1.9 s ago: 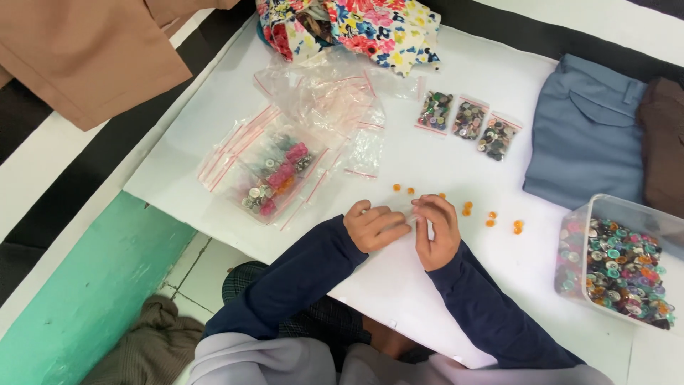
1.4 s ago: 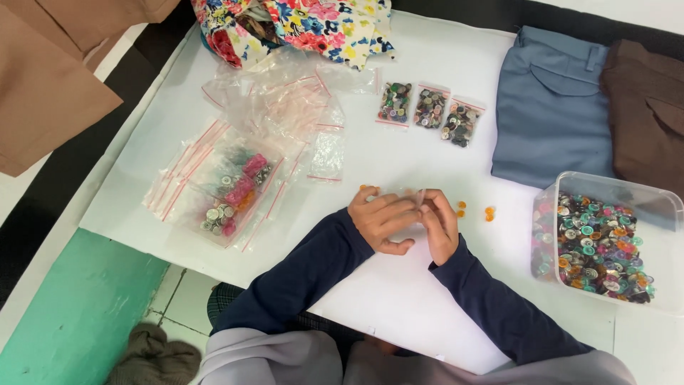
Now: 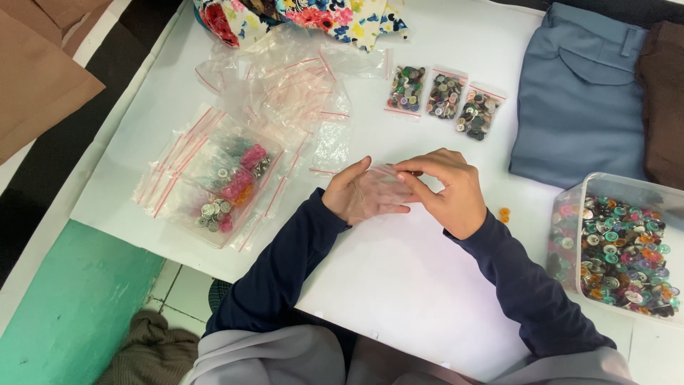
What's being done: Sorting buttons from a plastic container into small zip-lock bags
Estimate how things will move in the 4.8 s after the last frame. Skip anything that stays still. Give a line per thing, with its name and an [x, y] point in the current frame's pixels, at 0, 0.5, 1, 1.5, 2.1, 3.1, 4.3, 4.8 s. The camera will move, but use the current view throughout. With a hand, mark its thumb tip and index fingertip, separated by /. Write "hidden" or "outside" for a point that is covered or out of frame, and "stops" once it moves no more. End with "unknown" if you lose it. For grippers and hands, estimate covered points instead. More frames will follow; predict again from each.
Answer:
small clear zip-lock bag: [383, 187] [377, 187] [335, 150] [387, 187] [361, 168] [384, 189] [392, 200] [396, 205]
pair of orange buttons: hidden hidden hidden [423, 164] [368, 188] [376, 208] hidden hidden
pair of orange buttons: [419, 191] [419, 191] [419, 191] [419, 191] hidden [386, 206] hidden hidden
pair of orange buttons: [474, 208] [474, 208] [474, 208] hidden hidden hidden hidden [454, 187]
left hand: [371, 155]/[408, 170] [377, 162]/[400, 159] [313, 122]/[338, 115] [377, 170]/[405, 166] [345, 136]/[374, 136] [376, 161]/[402, 161] [390, 174]/[413, 175] [397, 185]/[420, 184]
right hand: [400, 172]/[395, 169] [405, 182]/[402, 177] [378, 195]/[363, 182] [422, 169]/[414, 157] [416, 199]/[414, 178] [450, 188]/[450, 169] [471, 216]/[471, 192] [452, 189]/[450, 184]

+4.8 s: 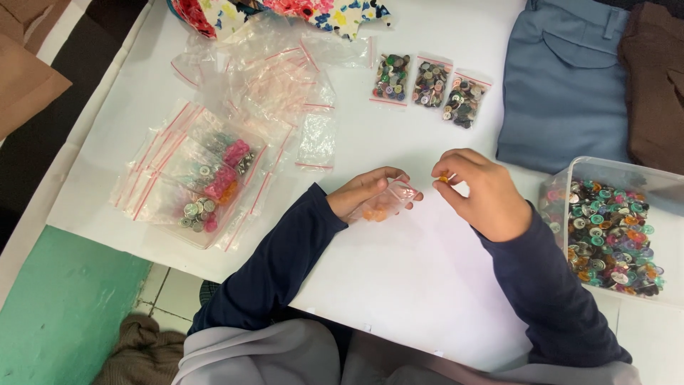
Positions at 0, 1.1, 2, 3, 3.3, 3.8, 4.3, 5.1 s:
small clear zip-lock bag: [385, 200] [385, 199] [390, 202] [419, 170] [421, 172] [421, 171] [421, 177] [431, 180]
left hand: [385, 179]/[408, 177] [383, 174]/[407, 174] [387, 181]/[409, 177] [407, 199]/[407, 191] [415, 208]/[409, 194] [409, 204]/[402, 193] [406, 202]/[404, 197] [410, 203]/[408, 191]
right hand: [440, 181]/[438, 176] [477, 202]/[479, 201] [425, 188]/[428, 172] [415, 191]/[418, 183] [414, 191]/[418, 182] [414, 190]/[419, 182] [416, 190]/[420, 186] [417, 195]/[419, 181]

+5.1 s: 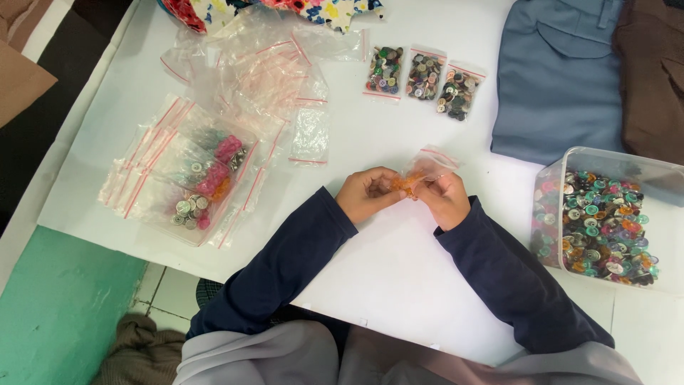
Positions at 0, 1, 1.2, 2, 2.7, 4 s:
right hand: [410, 187]/[411, 173] [415, 182]/[422, 163] [416, 181]/[421, 163] [416, 182]/[422, 160] [405, 192]/[412, 164] [405, 186]/[418, 162]

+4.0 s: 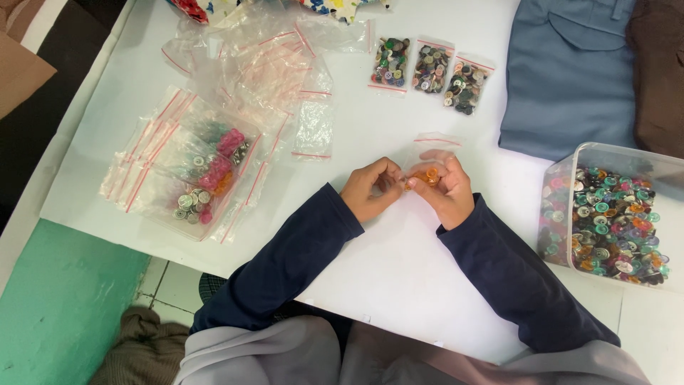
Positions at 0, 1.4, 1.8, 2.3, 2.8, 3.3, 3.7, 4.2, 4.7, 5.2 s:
small clear zip-lock bag: [430, 163] [416, 164] [408, 160] [416, 164] [416, 170] [421, 173] [422, 174] [423, 171] [421, 161] [414, 168]
right hand: [409, 183]/[423, 157] [424, 179]/[425, 156] [423, 176]/[417, 165] [425, 174]/[419, 166] [419, 179]/[417, 168] [413, 183]/[418, 173] [415, 182]/[419, 172] [412, 182]/[418, 164] [420, 176]/[421, 161] [414, 180]/[419, 161]

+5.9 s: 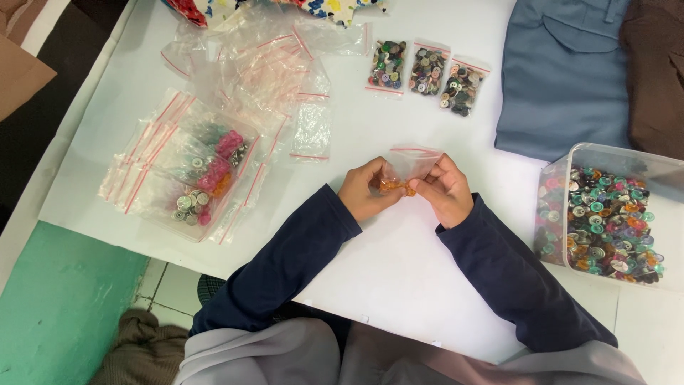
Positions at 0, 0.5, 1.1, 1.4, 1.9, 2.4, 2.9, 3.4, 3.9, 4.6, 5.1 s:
small clear zip-lock bag: [407, 171] [397, 193] [401, 197] [401, 202] [399, 207] [394, 202] [315, 197] [213, 134] [214, 141] [220, 144] [224, 139]
left hand: [404, 192]/[392, 184] [392, 186]/[391, 184] [393, 175]/[390, 184] [399, 180]/[390, 190] [402, 188]/[400, 186] [395, 178]/[389, 189] [289, 210]/[284, 204] [203, 173]/[198, 171] [198, 169]/[200, 176] [197, 163]/[198, 161] [209, 155]/[209, 150]
right hand: [409, 183]/[416, 159] [418, 174]/[410, 175] [424, 170]/[415, 184] [421, 172]/[416, 190] [408, 182]/[409, 187] [411, 180]/[405, 178] [307, 204]/[297, 183] [205, 133]/[197, 123] [206, 133]/[161, 86] [228, 150]/[221, 154] [224, 171]/[238, 169]

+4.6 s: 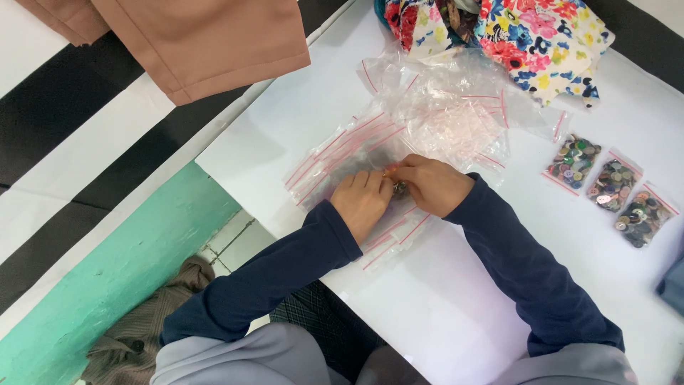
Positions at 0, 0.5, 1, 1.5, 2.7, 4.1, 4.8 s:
left hand: [381, 186]/[382, 184] [391, 180]/[391, 176] [388, 176]/[389, 172] [387, 180]/[393, 172] [400, 236]/[400, 234] outside outside
right hand: [406, 182]/[395, 181] [401, 204]/[406, 203] [414, 197]/[408, 191] [410, 193]/[407, 195] [434, 213]/[422, 197] outside outside

